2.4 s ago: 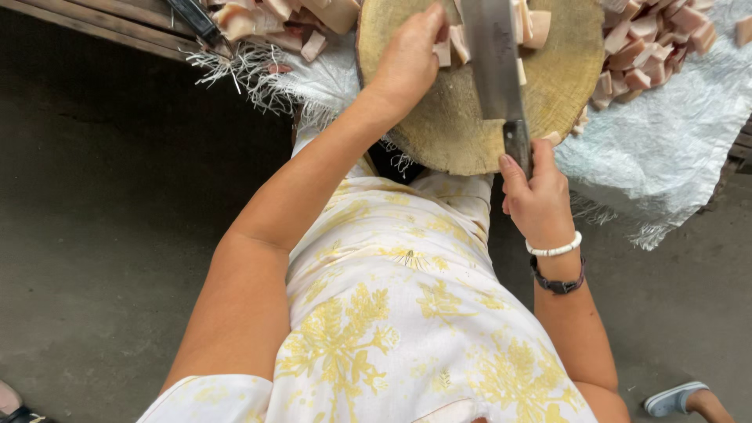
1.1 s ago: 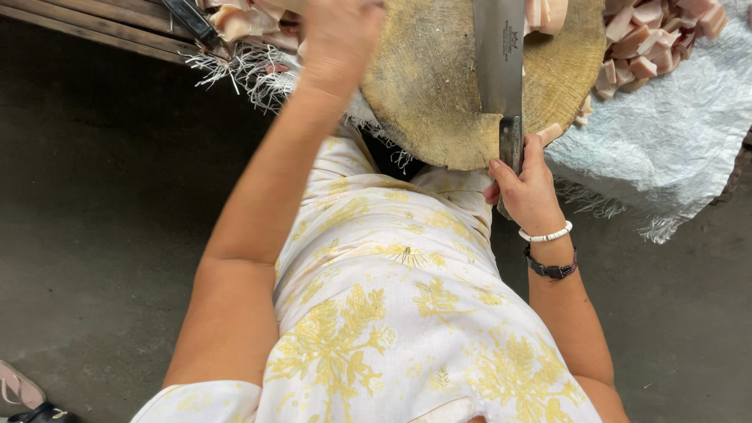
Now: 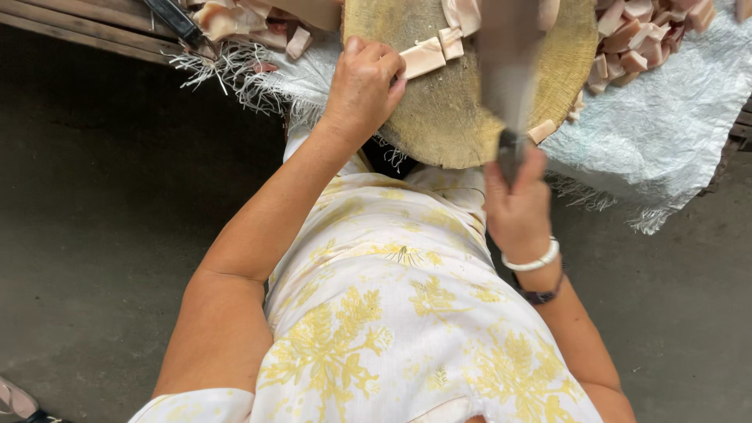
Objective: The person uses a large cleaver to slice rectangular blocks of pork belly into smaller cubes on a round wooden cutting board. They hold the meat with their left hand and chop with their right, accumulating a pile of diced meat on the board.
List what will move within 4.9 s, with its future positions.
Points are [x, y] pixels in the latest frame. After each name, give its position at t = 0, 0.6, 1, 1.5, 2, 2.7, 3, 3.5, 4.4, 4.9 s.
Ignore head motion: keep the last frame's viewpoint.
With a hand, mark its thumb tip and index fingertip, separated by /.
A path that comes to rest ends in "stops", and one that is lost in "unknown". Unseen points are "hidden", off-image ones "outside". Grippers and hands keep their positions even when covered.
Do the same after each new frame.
large cleaver with black handle: [510, 76] [432, 82] [494, 68] [434, 78] [507, 65] [476, 76] [514, 60] [470, 75] [543, 61] [454, 70]
narrow pork belly strip: [419, 59] [401, 56] [401, 56] hidden hidden hidden hidden hidden hidden hidden
wide pork belly strip: hidden hidden hidden hidden hidden [423, 38] [418, 38] [412, 54] [407, 48] [392, 43]
left hand: [401, 74]/[397, 70] [388, 76]/[383, 66] [368, 2]/[362, 9] unknown
right hand: [488, 164]/[510, 151] [455, 171]/[476, 159] [492, 156]/[500, 148] [463, 167]/[468, 160] [505, 145]/[512, 144] [490, 152]/[514, 136] [509, 150]/[521, 140] [486, 158]/[492, 157] [514, 155]/[532, 143] [474, 165]/[479, 163]

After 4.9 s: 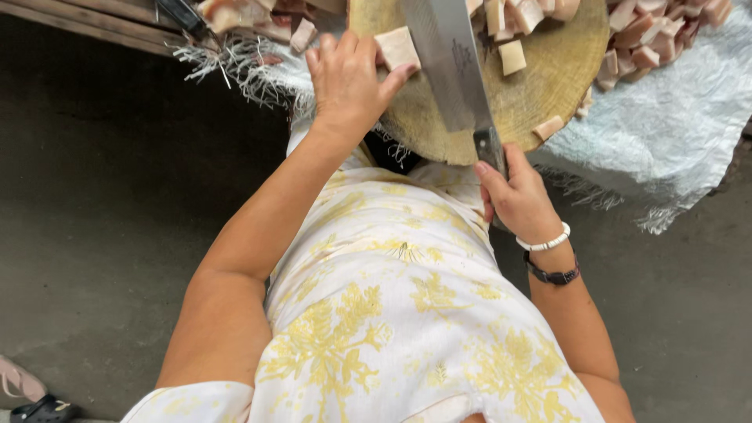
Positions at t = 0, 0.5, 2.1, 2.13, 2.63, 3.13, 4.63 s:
large cleaver with black handle: [457, 76] [491, 78] [479, 81] [485, 79] [449, 79] [502, 71] [520, 71]
wide pork belly strip: [396, 49] [420, 52] [430, 50] [434, 39] hidden hidden hidden
pale pork belly strip: hidden hidden hidden hidden hidden [413, 15] [418, 56]
left hand: [408, 75]/[374, 65] [414, 77]/[400, 42] [415, 56]/[412, 50] [412, 44]/[411, 39] unknown
right hand: [477, 170]/[482, 169] [493, 163]/[502, 156] [496, 168]/[499, 162] [499, 165]/[503, 158] [475, 166]/[478, 167] [503, 148]/[504, 148] [503, 166]/[520, 155]

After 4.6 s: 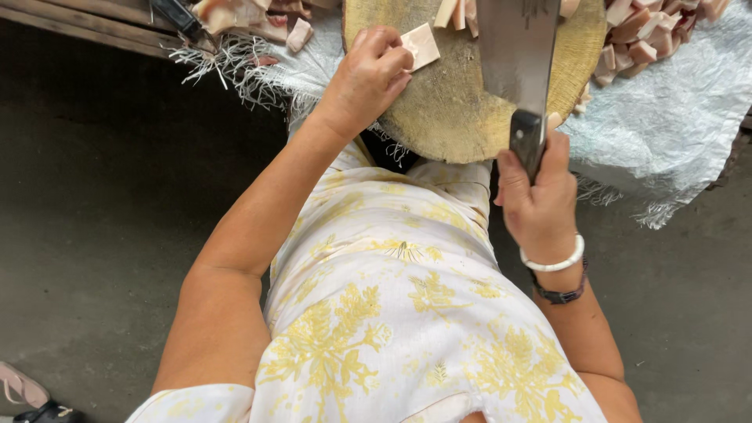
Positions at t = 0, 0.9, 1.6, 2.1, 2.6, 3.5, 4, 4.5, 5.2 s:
large cleaver with black handle: [521, 63] [429, 88] [435, 83] [441, 92] [430, 60] [509, 61] [563, 11] [515, 63] [474, 64]
pale pork belly strip: [417, 48] [396, 69] [406, 67] [403, 57] [402, 58] hidden hidden hidden hidden
pink pork belly strip: hidden hidden hidden hidden hidden hidden outside outside [416, 46]
left hand: [405, 79]/[402, 69] [379, 81]/[371, 62] [399, 81]/[396, 62] [390, 55]/[383, 27] [399, 60]/[387, 26] outside outside unknown
right hand: [503, 160]/[521, 149] [456, 176]/[477, 165] [454, 180]/[474, 173] [465, 194]/[485, 177] [440, 139]/[462, 134] [506, 150]/[512, 145] [573, 80]/[588, 82] [514, 142]/[517, 143] [494, 158]/[513, 149]

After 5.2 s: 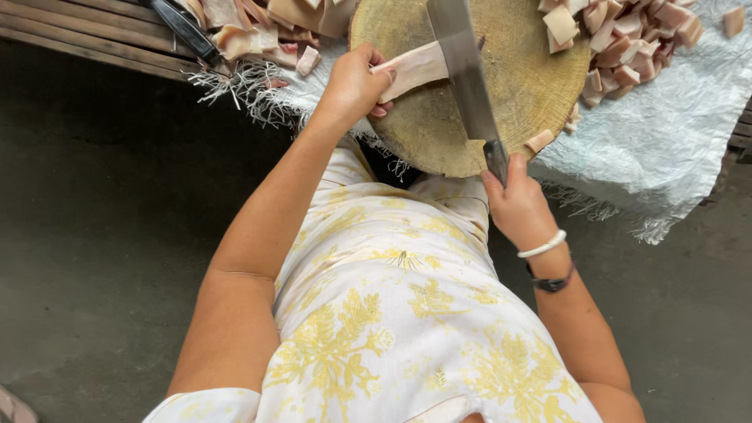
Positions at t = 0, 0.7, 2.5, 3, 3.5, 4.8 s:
large cleaver with black handle: [469, 85] [484, 78] [453, 82] [457, 73] [516, 70] [449, 91]
pink pork belly strip: [415, 68] [414, 69] [410, 70] [419, 51] hidden hidden
left hand: [393, 73]/[387, 72] [399, 75]/[396, 69] [410, 64]/[408, 56] outside unknown
right hand: [490, 170]/[508, 162] [497, 164]/[512, 156] [482, 165]/[483, 166] [482, 170]/[489, 166] [516, 145]/[521, 146] [471, 174]/[492, 164]

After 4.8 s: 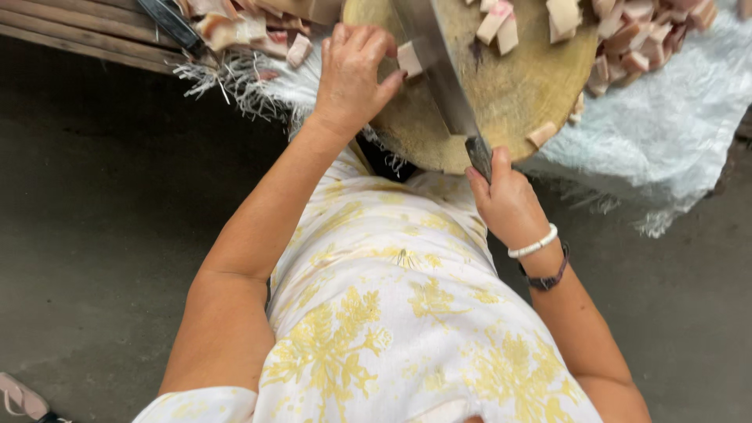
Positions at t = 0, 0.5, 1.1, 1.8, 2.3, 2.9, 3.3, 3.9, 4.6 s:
large cleaver with black handle: [447, 82] [529, 66] [495, 86] [458, 99] [498, 55] outside [506, 21] [523, 57] [506, 76]
pale pork belly piece: [410, 58] [421, 46] [419, 56] [417, 67] [451, 33] hidden hidden hidden hidden
left hand: [399, 75]/[390, 54] [394, 28]/[392, 15] unknown
right hand: [470, 170]/[492, 159] [528, 152]/[532, 152] [498, 180]/[499, 177] [474, 198]/[483, 198] [507, 162]/[514, 152] [611, 65]/[633, 65] [509, 129]/[522, 121] [523, 142]/[523, 140] [514, 174]/[523, 173]

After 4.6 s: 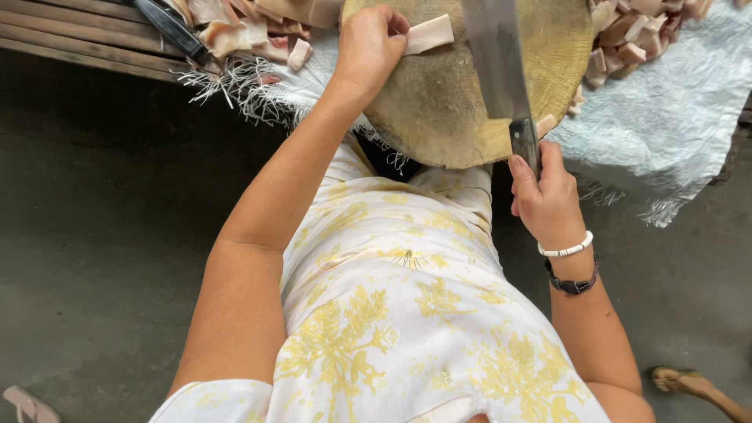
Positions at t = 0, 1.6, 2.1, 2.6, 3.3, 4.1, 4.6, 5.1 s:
large cleaver with black handle: [503, 71] [437, 75] [499, 59] [506, 62] [477, 74] [495, 71] [457, 72] [556, 60]
short pork belly strip: [427, 35] [453, 30] hidden hidden hidden hidden hidden hidden
long pork belly strip: hidden hidden hidden hidden [430, 32] [412, 49] stops
right hand: [515, 166]/[524, 166] [474, 171]/[482, 168] [504, 145]/[514, 139] [504, 146]/[510, 141] [494, 154]/[516, 145] [502, 158]/[513, 153] [479, 166]/[488, 164] [516, 159]/[532, 150]

